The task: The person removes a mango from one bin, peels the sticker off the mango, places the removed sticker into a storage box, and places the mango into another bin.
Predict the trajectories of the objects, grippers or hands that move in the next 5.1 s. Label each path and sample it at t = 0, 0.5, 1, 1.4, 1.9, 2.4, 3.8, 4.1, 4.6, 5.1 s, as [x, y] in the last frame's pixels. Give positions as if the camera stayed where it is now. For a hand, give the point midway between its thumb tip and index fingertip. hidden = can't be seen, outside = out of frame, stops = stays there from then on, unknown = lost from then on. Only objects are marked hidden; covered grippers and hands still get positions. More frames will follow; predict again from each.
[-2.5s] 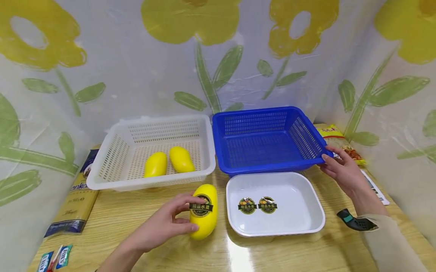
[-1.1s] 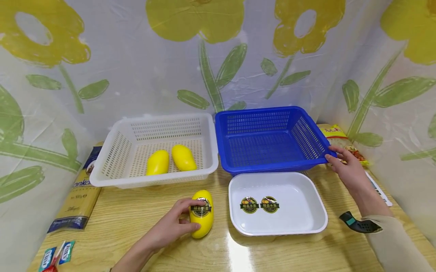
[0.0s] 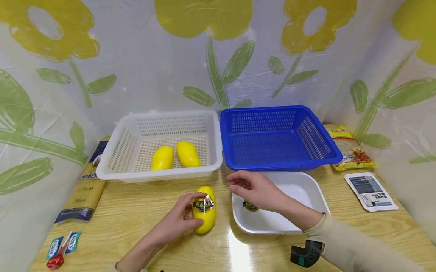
round black and gold sticker: [204, 203] [204, 203] [204, 202] [203, 204] [202, 204] [215, 192] [292, 199] [291, 200] [293, 202] [294, 204]
right hand: [223, 183] [210, 191] [202, 194] [201, 197] [200, 197] [213, 188] [283, 195] [283, 197] stops

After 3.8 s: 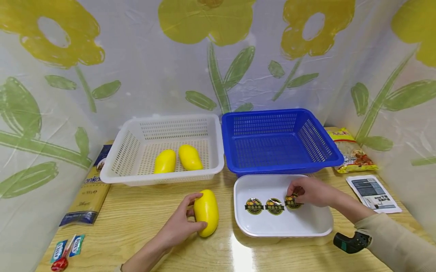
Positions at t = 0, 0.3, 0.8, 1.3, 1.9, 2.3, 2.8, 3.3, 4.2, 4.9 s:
right hand: [285, 197] [285, 200] [287, 201] [289, 200] [288, 201] [287, 202] [286, 202] [285, 204] [248, 201] [222, 208]

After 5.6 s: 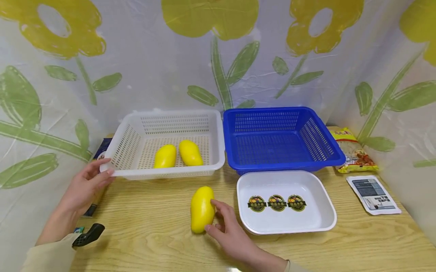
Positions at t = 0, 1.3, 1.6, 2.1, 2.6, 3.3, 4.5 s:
yellow mango: [202, 209] [198, 218] [196, 227] [196, 198] [203, 143] [198, 135] [196, 151]
right hand: [203, 210] [189, 216] [188, 224] [190, 192] [195, 138] [189, 130] [188, 144]

